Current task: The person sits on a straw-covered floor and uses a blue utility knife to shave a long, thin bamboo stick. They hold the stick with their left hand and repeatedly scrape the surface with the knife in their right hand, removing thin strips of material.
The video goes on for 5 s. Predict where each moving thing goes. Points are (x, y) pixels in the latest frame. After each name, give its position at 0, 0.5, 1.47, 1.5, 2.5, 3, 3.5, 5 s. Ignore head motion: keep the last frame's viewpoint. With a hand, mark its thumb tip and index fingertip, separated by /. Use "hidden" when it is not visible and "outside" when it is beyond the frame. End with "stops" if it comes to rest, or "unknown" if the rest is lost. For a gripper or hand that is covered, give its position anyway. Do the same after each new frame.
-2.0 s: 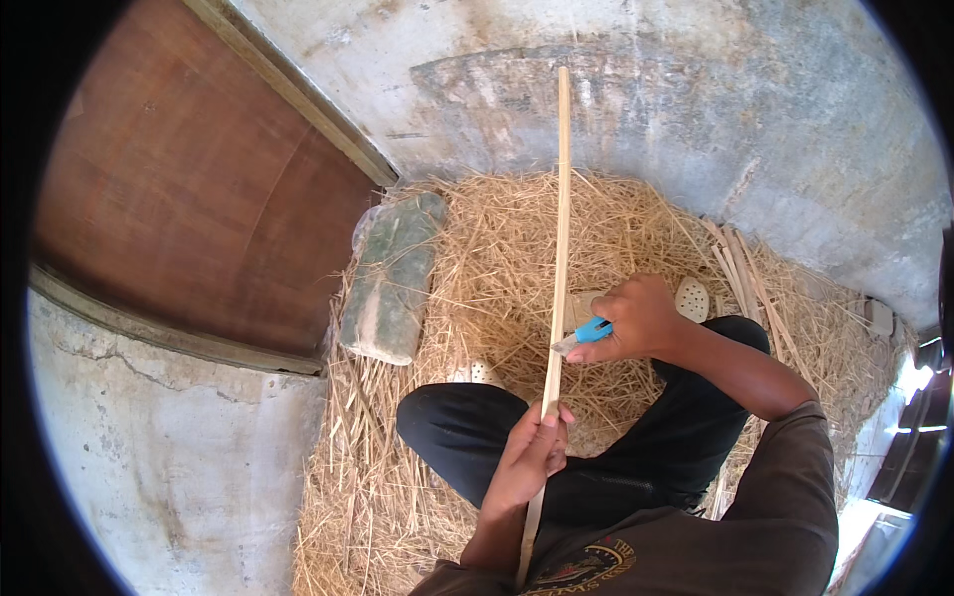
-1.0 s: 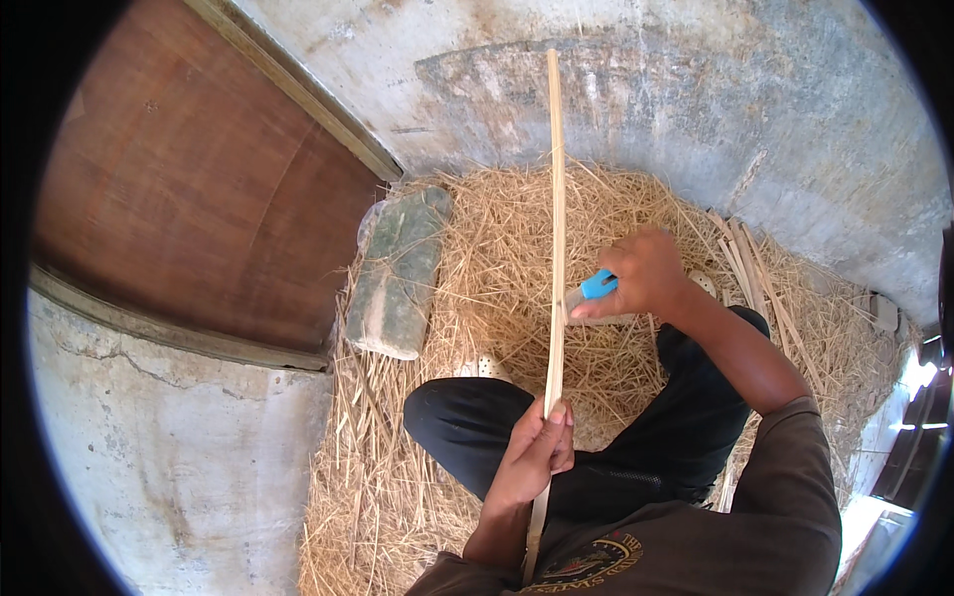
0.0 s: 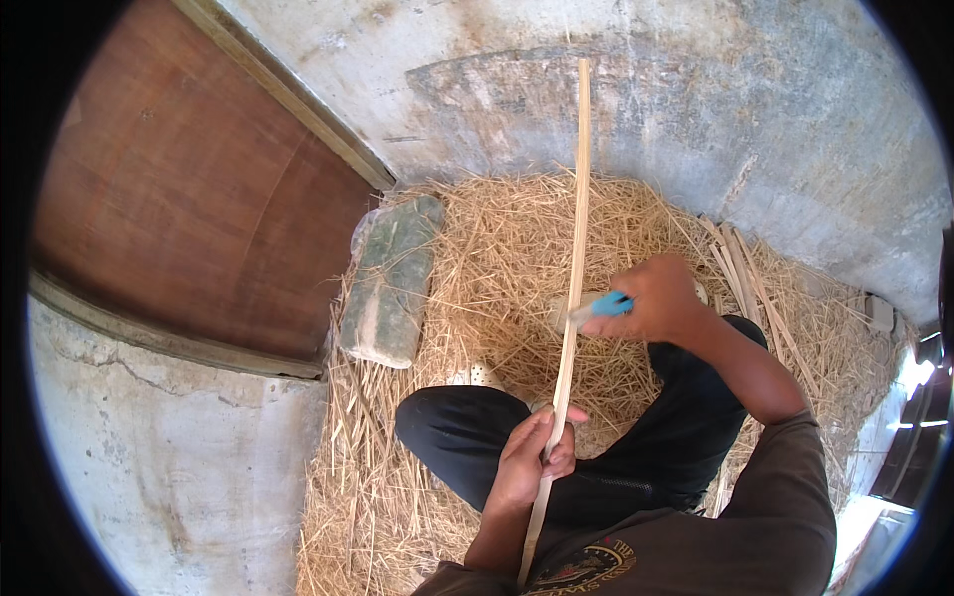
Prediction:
long thin bamboo stick: (572, 320) (549, 325) (573, 323) (568, 324) (552, 326) (591, 322) (555, 322) (578, 328)
blue utility knife: (608, 305) (577, 336) (607, 274) (598, 295) (585, 275) (625, 245) (581, 319) (611, 242)
left hand: (546, 412)/(579, 412) (546, 414)/(552, 383) (557, 422)/(567, 394) (554, 419)/(564, 391) (552, 428)/(552, 395) (566, 431)/(582, 406) (545, 413)/(562, 388) (564, 439)/(576, 406)
right hand: (587, 335)/(635, 308) (563, 371)/(611, 328) (590, 281)/(638, 273) (582, 314)/(629, 293) (564, 308)/(615, 276) (598, 266)/(641, 258) (565, 355)/(617, 317) (585, 260)/(635, 248)

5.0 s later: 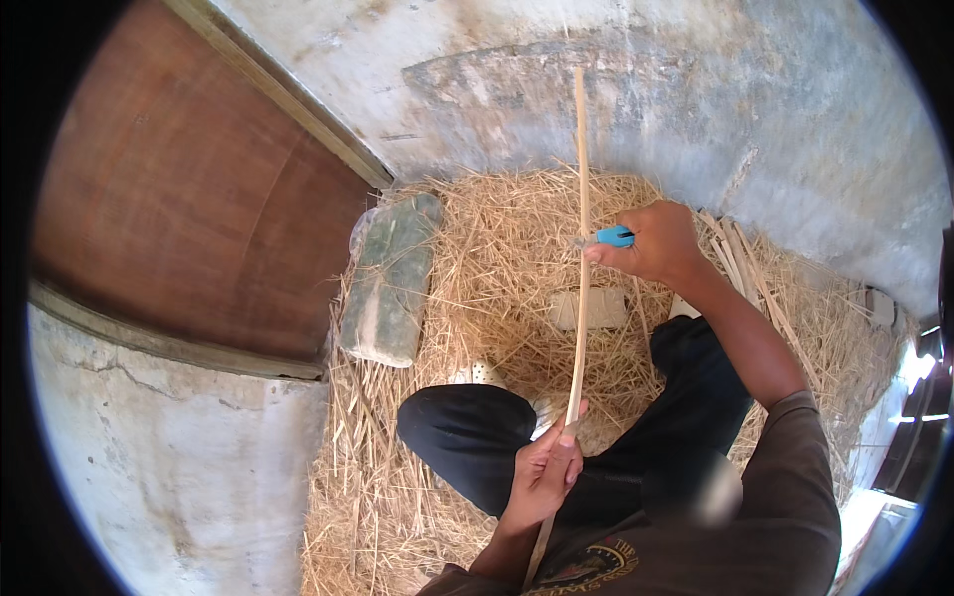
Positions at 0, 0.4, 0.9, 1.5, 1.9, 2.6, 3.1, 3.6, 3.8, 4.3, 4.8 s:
long thin bamboo stick: (581, 325) (557, 323) (571, 325) (587, 328) (573, 319) (579, 330) (560, 330) (599, 333) (595, 327) (561, 321) (558, 328)
blue utility knife: (613, 237) (634, 233) (596, 270) (620, 201) (638, 230) (608, 226) (590, 267) (641, 176) (651, 211) (591, 306) (585, 311)
left hand: (568, 437)/(580, 403) (546, 428)/(561, 400) unknown
right hand: (588, 255)/(637, 243) (604, 244)/(649, 247) (568, 311)/(621, 288) (594, 213)/(642, 214) (612, 242)/(651, 247) (575, 262)/(630, 257) (563, 313)/(610, 289) (614, 174)/(653, 203) (616, 217)/(653, 234) (568, 346)/(620, 315) (564, 335)/(611, 308)

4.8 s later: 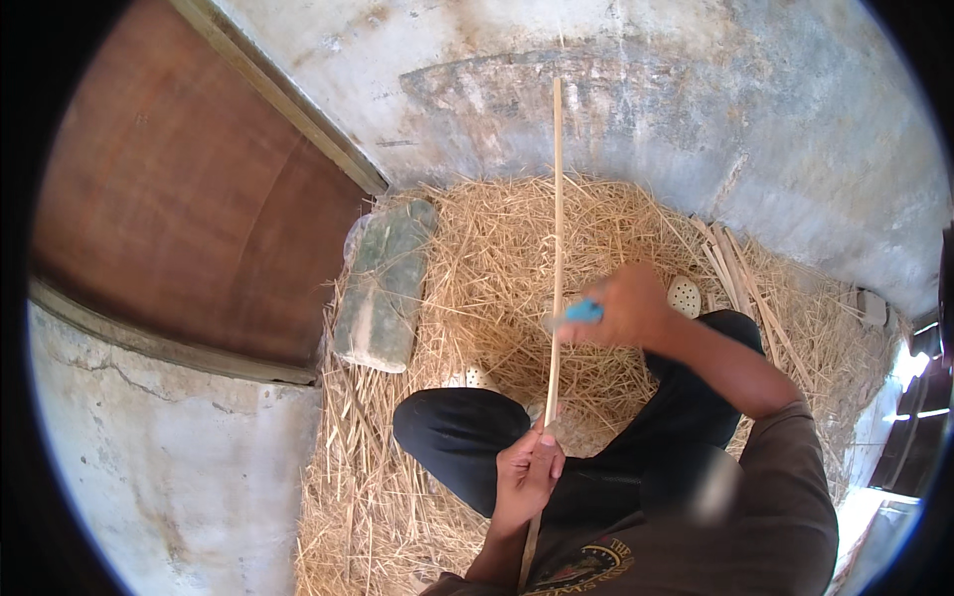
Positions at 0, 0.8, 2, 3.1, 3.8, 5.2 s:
blue utility knife: (581, 311) (588, 326) (584, 253) (627, 251) (570, 329) (580, 336)
left hand: (552, 437)/(559, 407) (538, 424)/(557, 400) (542, 440)/(557, 412) (536, 432)/(556, 406) (531, 431)/(555, 415) (526, 419)/(555, 437)
right hand: (562, 335)/(607, 309) (573, 343)/(618, 318) (558, 284)/(611, 260) (595, 275)/(636, 260) (553, 353)/(603, 320) (565, 372)/(610, 327)

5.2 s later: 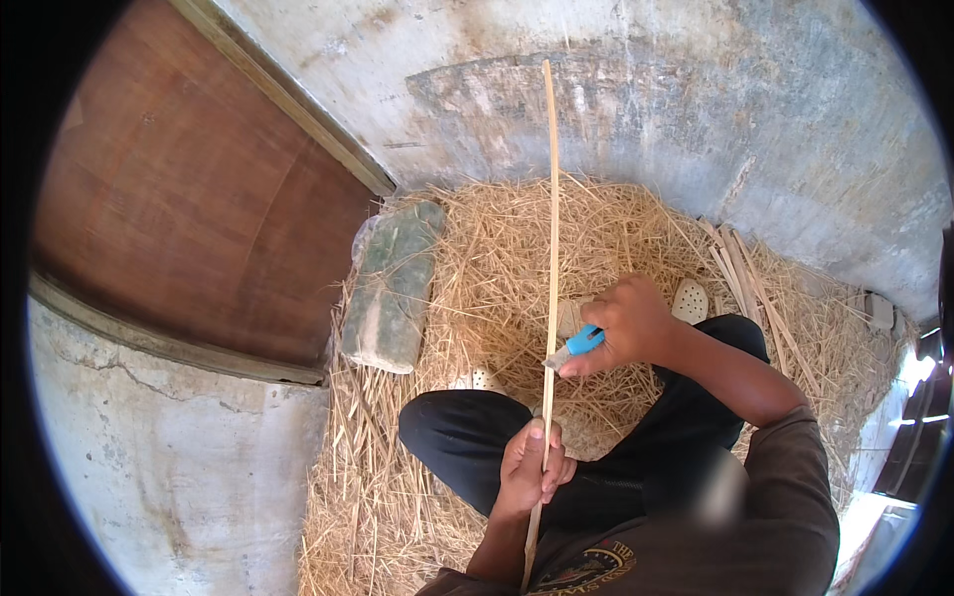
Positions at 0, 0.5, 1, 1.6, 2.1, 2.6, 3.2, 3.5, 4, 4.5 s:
long thin bamboo stick: (552, 323) (550, 325) (593, 327) (624, 323) (524, 331) (538, 326) (555, 326) (570, 333) (604, 338) (550, 333)
blue utility knife: (583, 341) (584, 324) (638, 199) (694, 59) (611, 300) (582, 338) (580, 334) (602, 260) (658, 118) (642, 199)
left hand: (529, 423)/(557, 442) (531, 434)/(556, 452) (556, 453)/(577, 471) (563, 465)/(582, 480) (524, 426)/(538, 440) (540, 422)/(547, 434) (548, 432)/(558, 443) (560, 441)/(567, 451) (579, 464)/(583, 474) (529, 428)/(552, 448)
right hand: (568, 377)/(613, 332) (567, 334)/(618, 305) (611, 212)/(657, 203) (658, 56)/(699, 97) (593, 332)/(642, 314) (565, 362)/(610, 335) (564, 350)/(611, 320) (579, 276)/(625, 259) (631, 115)/(670, 140) (603, 208)/(649, 232)

